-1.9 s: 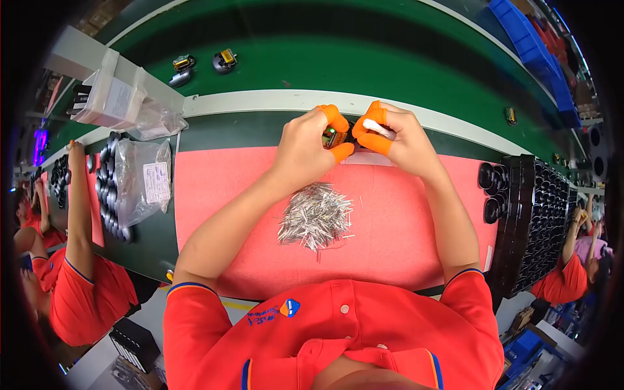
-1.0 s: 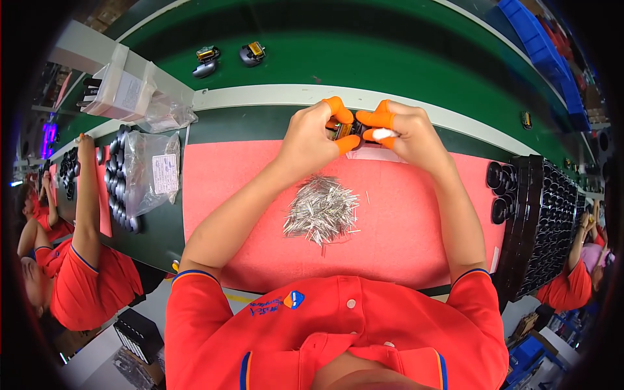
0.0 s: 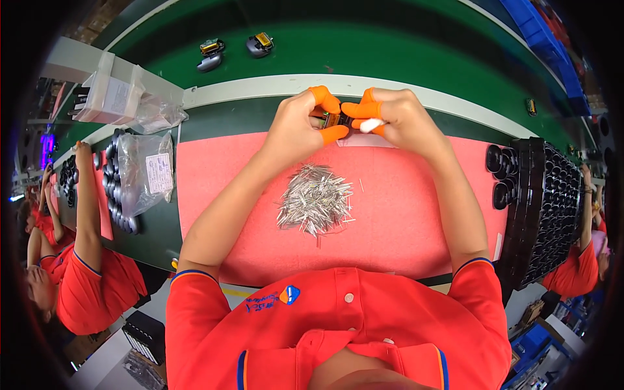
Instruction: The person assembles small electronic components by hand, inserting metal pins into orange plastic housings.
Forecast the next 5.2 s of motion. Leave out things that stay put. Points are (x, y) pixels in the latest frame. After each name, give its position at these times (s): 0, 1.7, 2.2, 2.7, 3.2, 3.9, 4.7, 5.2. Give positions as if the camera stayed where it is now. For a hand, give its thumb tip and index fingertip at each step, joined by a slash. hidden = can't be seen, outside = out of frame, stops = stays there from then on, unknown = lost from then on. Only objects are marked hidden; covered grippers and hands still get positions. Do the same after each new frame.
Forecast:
white pin-pushing tool: (371, 125) (370, 134) (415, 119) (420, 143) (450, 102) (441, 95) (386, 96) (400, 92)
gray earbud case with yellow battery: (336, 120) (335, 117) (354, 154) (358, 164) (388, 110) (325, 44) (409, 51) (409, 51)
black insert with yellow battery: (211, 47) (211, 47) (211, 47) (211, 47) (211, 47) (265, 34) (332, 30) (329, 69)
gray earbud case shell: (210, 62) (210, 62) (210, 62) (210, 62) (210, 62) (210, 62) (356, 66) (361, 68)
left hand: (341, 131)/(336, 112) (344, 132)/(341, 109) (372, 172)/(370, 141) (374, 179)/(370, 151) (385, 119)/(391, 89) (294, 55)/(297, 32) (316, 44)/(321, 27) (310, 69)/(310, 46)
right hand: (366, 124)/(352, 110) (374, 123)/(353, 111) (459, 78)/(423, 75) (474, 104)/(444, 119) (498, 70)/(477, 58) (459, 40)/(435, 43) (385, 67)/(370, 55) (377, 65)/(372, 56)

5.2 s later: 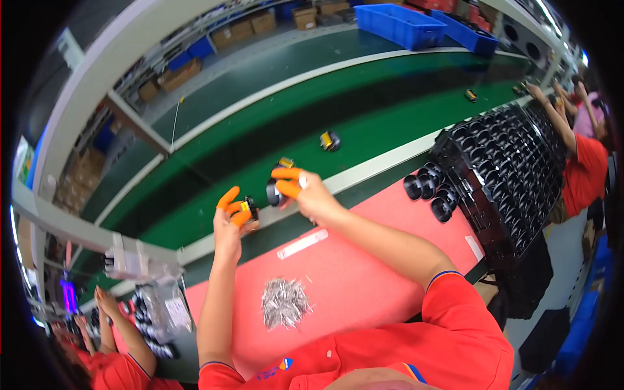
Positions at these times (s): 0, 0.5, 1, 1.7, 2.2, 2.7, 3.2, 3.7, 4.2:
white pin-pushing tool: (306, 195) (302, 199) (303, 204) (302, 204) (310, 283) (306, 225) (301, 233) (300, 238) (305, 219)
black insert with yellow battery: (249, 210) (246, 231) (243, 234) (234, 239) (245, 245) (252, 250) (257, 251) (260, 255) (253, 249)
gray earbud case shell: (276, 192) (264, 218) (265, 216) (260, 226) (268, 233) (273, 237) (275, 242) (275, 248) (268, 241)
left hand: (244, 212)/(237, 194) (270, 228)/(263, 212) (273, 230)/(261, 213) (267, 233)/(253, 218) (282, 237)/(264, 227) (289, 245)/(273, 233) (289, 249)/(278, 237) (291, 248)/(282, 238) (289, 245)/(276, 233)
right hand: (277, 189)/(275, 180) (277, 209)/(273, 196) (279, 214)/(276, 197) (279, 219)/(275, 206) (316, 278)/(312, 271) (305, 234)/(300, 228) (304, 229)/(301, 223) (303, 236)/(302, 230) (296, 233)/(286, 225)

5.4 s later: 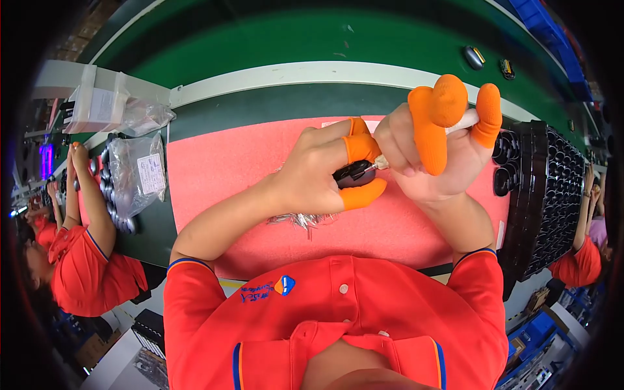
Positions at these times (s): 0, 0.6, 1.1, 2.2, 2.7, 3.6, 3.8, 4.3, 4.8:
white pin-pushing tool: (425, 139) (409, 154) (410, 102) (338, 140) (339, 141) (339, 145) stops
black insert with yellow battery: (351, 172) (350, 163) (341, 100) (343, 33) stops
gray earbud case shell: (358, 175) (352, 167) (341, 105) (350, 27) stops
left hand: (374, 184)/(375, 158) (366, 174)/(365, 153) (318, 135)/(334, 88) (340, 131)/(359, 117) (338, 129)/(357, 116) (337, 122)/(354, 113) (338, 120)/(354, 111) stops
right hand: (500, 90)/(450, 122) (475, 123)/(404, 141) (439, 60)/(399, 58) (315, 134)/(305, 141) (316, 125)/(306, 138) (321, 121)/(305, 134) (320, 123)/(305, 132) (323, 122)/(309, 134) (322, 123)/(310, 133)

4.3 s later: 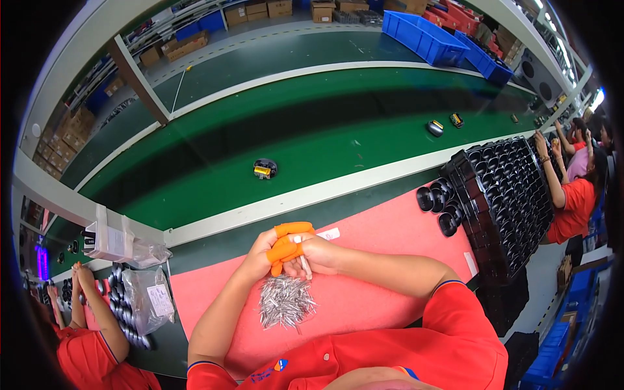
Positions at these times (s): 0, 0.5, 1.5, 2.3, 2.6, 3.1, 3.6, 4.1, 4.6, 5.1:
white pin-pushing tool: (303, 257) (303, 257) (313, 260) (316, 258) stops
left hand: (293, 237)/(304, 227) (295, 237)/(305, 226) (309, 233)/(317, 222) stops
right hand: (284, 243)/(276, 255) (283, 244)/(277, 253) (295, 237)/(289, 244) (299, 229)/(290, 240) stops

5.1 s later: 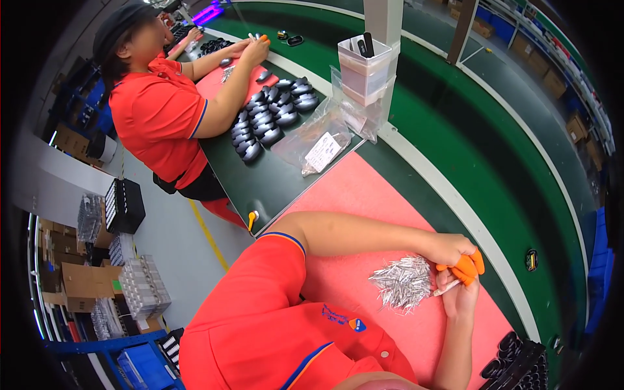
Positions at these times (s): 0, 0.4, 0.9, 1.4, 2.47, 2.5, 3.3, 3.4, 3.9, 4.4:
left hand: (472, 275)/(476, 273) (470, 277)/(476, 274) (470, 277)/(475, 273) (470, 275)/(476, 272) (468, 277)/(472, 275) (469, 277)/(473, 274) (471, 275)/(474, 273) (472, 275)/(474, 274) (466, 272)/(470, 271) (463, 267)/(468, 269)
right hand: (465, 261)/(453, 258) (464, 262)/(453, 258) (464, 261)/(452, 257) (463, 262)/(452, 256) (461, 263)/(451, 257) (461, 263)/(451, 257) (462, 261)/(451, 257) (461, 262)/(450, 258) (452, 265)/(445, 260) (449, 256)/(439, 254)

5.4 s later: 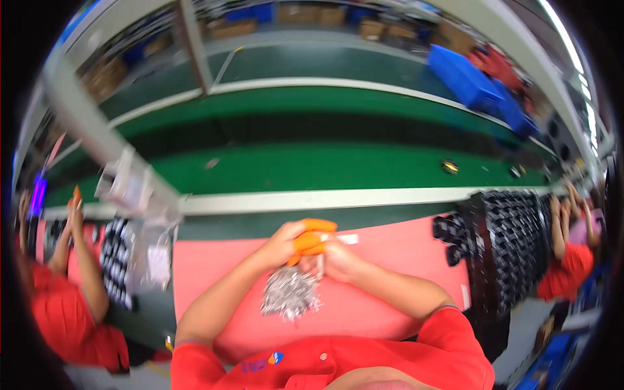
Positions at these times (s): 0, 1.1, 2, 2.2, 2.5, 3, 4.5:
white pin-pushing tool: (320, 259) (333, 257) (333, 261) stops
left hand: (320, 235)/(330, 228) (337, 234)/(343, 225) (337, 235)/(342, 229) stops
right hand: (307, 242)/(299, 247) (322, 231)/(312, 234) (323, 232)/(314, 234) (322, 234)/(314, 236) (321, 234)/(314, 235) (321, 234)/(313, 233) (321, 233)/(309, 241)

